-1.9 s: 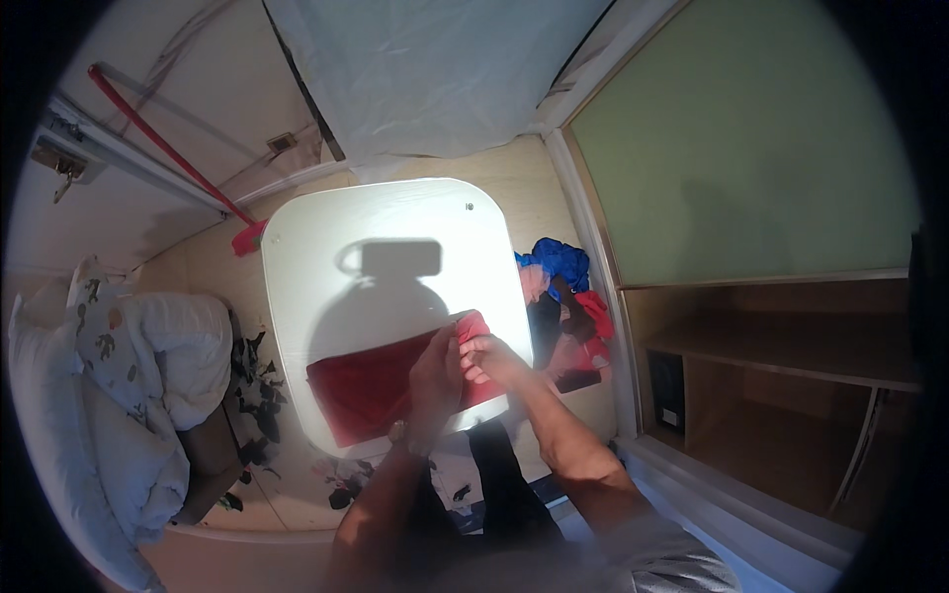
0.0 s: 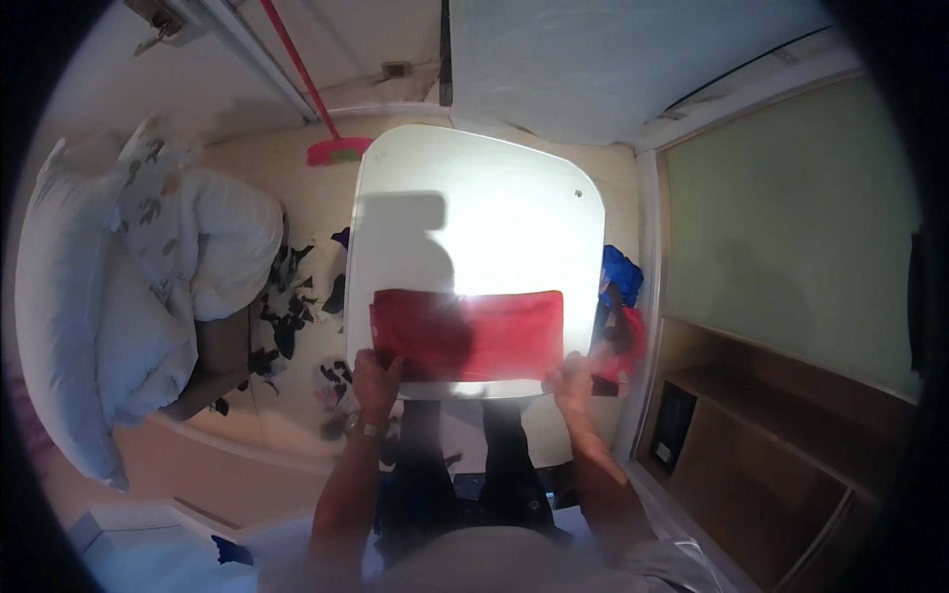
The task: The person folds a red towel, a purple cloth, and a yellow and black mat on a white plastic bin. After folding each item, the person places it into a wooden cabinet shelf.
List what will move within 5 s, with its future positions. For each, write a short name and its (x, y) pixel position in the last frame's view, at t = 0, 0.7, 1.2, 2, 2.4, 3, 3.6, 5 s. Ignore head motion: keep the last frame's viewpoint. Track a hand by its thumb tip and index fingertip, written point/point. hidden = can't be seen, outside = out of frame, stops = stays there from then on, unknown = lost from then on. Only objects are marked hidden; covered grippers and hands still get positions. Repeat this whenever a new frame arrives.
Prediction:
red towel: (467, 337) (466, 334) (467, 334) (468, 337) (468, 337) (467, 338) (467, 340) (486, 350)
left hand: (399, 361)/(371, 352) (378, 363)/(366, 358) (389, 371)/(387, 362) (380, 390)/(382, 381) (415, 350)/(409, 321) (424, 364)/(411, 322) (426, 351)/(420, 322) (387, 345)/(379, 316)
right hand: (548, 370)/(568, 363) (547, 360)/(550, 366) (551, 362)/(554, 367) (553, 363)/(556, 368) (558, 362)/(560, 370) (563, 354)/(572, 350) (564, 307)/(558, 310) (562, 370)/(572, 356)

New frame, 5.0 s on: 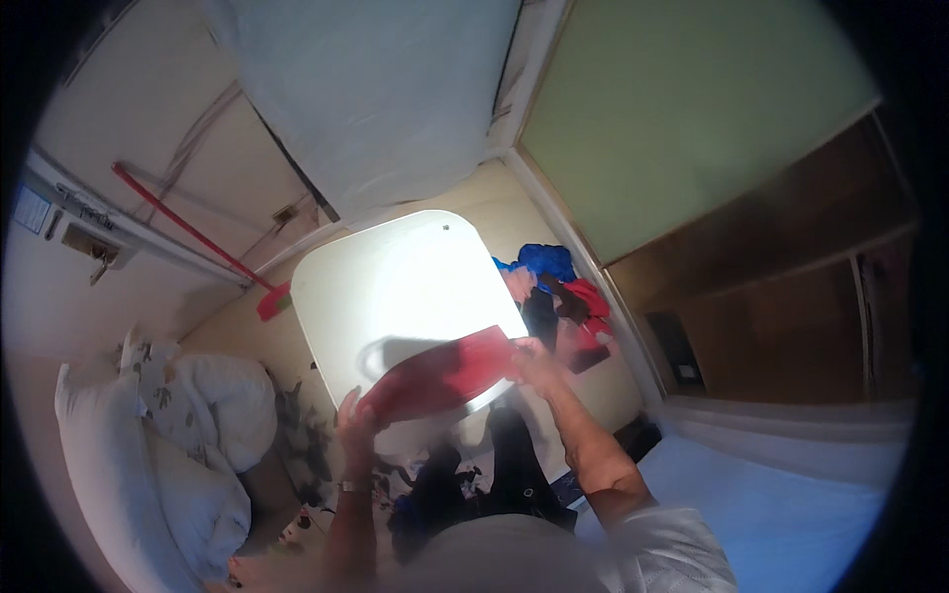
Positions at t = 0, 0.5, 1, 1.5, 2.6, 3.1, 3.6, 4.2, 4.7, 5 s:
red towel: (440, 377) (547, 394) (785, 400) (885, 370) (883, 298) (873, 316) (876, 313) (883, 298) (875, 308) (874, 309)
left hand: (366, 409)/(354, 394) (445, 388)/(444, 375) (756, 334)/(753, 315) (900, 276)/(900, 268) (880, 227)/(883, 222) (866, 258)/(867, 242) (878, 251)/(880, 237) (882, 228)/(882, 212) (871, 241)/(871, 227) (867, 245)/(868, 232)
right hand: (511, 359)/(514, 344) (636, 387)/(632, 378) (817, 428)/(813, 418) unknown

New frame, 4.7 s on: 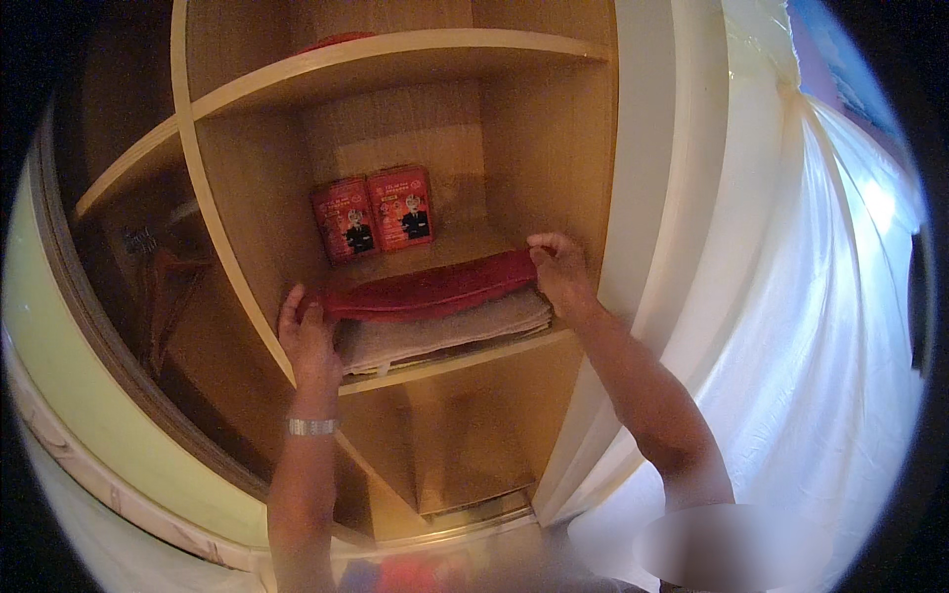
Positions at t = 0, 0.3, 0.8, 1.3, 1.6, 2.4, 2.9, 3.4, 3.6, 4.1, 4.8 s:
red towel: (432, 289) (430, 297) (432, 310) (436, 313) (439, 307) (459, 312) (456, 312) (459, 307) (459, 309) (453, 303) (437, 315)
left hand: (315, 301)/(304, 287) (316, 320)/(306, 304) (321, 346)/(312, 326) (320, 360)/(318, 342) (318, 401)/(309, 380) (455, 319)/(449, 294) (455, 330)/(448, 303) (454, 308)/(447, 282) (456, 318)/(448, 288) (453, 314)/(446, 290) (365, 290)/(374, 271)
right hand: (535, 248)/(531, 242) (540, 266)/(535, 261) (551, 285)/(547, 280) (549, 311)/(548, 298) (572, 347)/(570, 320) (500, 262)/(506, 258) (505, 270)/(506, 266) (496, 246)/(497, 242) (491, 250)/(493, 249) (488, 246)/(493, 245) (488, 254)/(492, 255)

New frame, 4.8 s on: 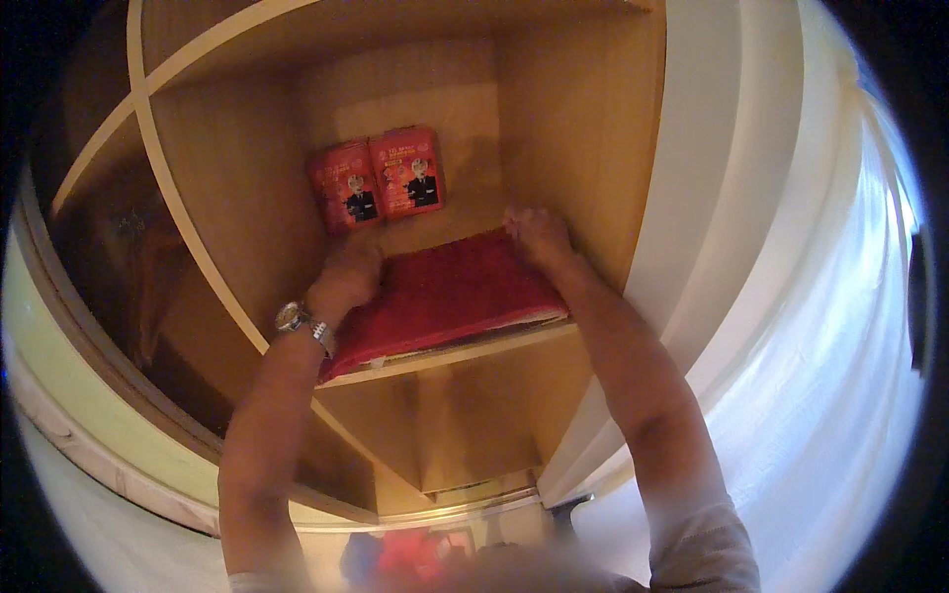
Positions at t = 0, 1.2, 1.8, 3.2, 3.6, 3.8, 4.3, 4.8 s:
left hand: (369, 262)/(380, 241) (376, 264)/(365, 258) (417, 292)/(402, 266) (446, 341)/(436, 285) (442, 332)/(434, 277) (427, 333)/(417, 278) (378, 410)/(344, 376) outside
right hand: (506, 224)/(511, 225) (514, 223)/(520, 224) (474, 242)/(478, 217) (461, 273)/(475, 246) (456, 266)/(472, 243) (479, 264)/(493, 244) (560, 503)/(561, 483) (548, 561)/(539, 556)

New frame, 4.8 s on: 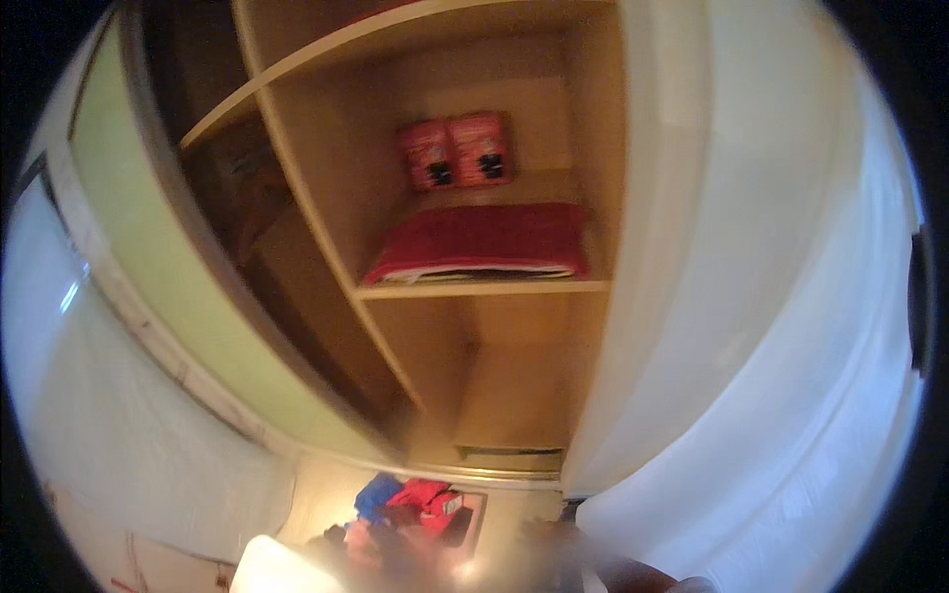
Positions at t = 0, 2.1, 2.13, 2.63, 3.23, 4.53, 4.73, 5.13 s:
left hand: (455, 570)/(437, 551) outside outside outside outside outside outside outside
right hand: (542, 539)/(537, 531) (269, 589)/(254, 579) (268, 589)/(254, 579) (267, 588)/(254, 578) (267, 590)/(254, 576) outside outside (223, 591)/outside

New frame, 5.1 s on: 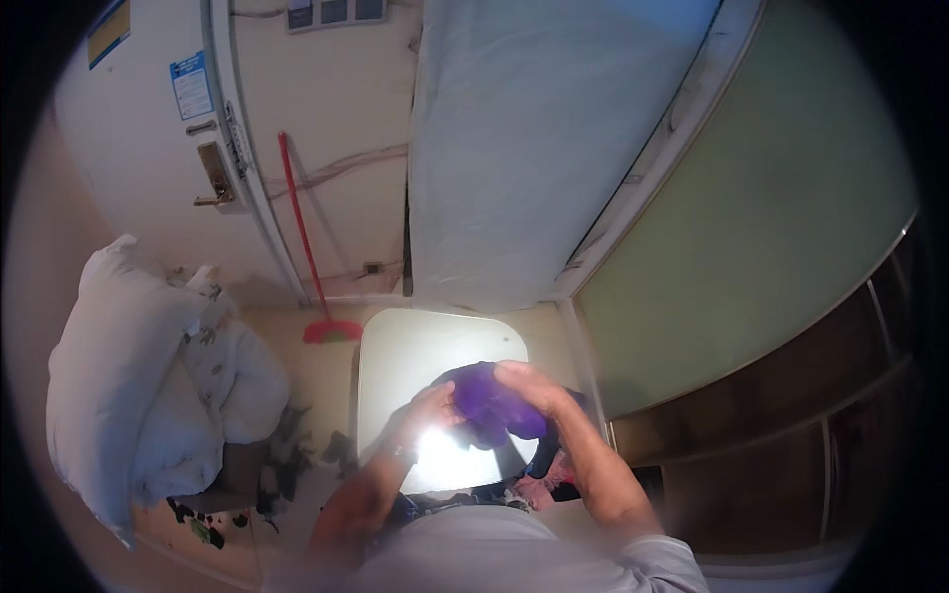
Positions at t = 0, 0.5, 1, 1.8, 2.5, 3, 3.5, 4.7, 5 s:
purple cloth: (488, 403) (475, 399) (466, 390) (488, 402) (501, 387) (477, 378) (479, 345) (494, 321) (464, 398)
left hand: (449, 385)/(459, 383) (463, 359)/(447, 332) (456, 355)/(440, 334) (439, 404)/(431, 373) (427, 411)/(420, 403) (387, 337)/(391, 330) (384, 271)/(387, 258) (390, 300)/(402, 287) (401, 456)/(404, 454)
right hand: (496, 372)/(487, 379) (482, 375)/(487, 356) (454, 408)/(480, 370) (528, 368)/(512, 380) (559, 343)/(536, 342) (559, 351)/(561, 335) (594, 288)/(585, 298) (616, 309)/(592, 323) (543, 439)/(531, 448)

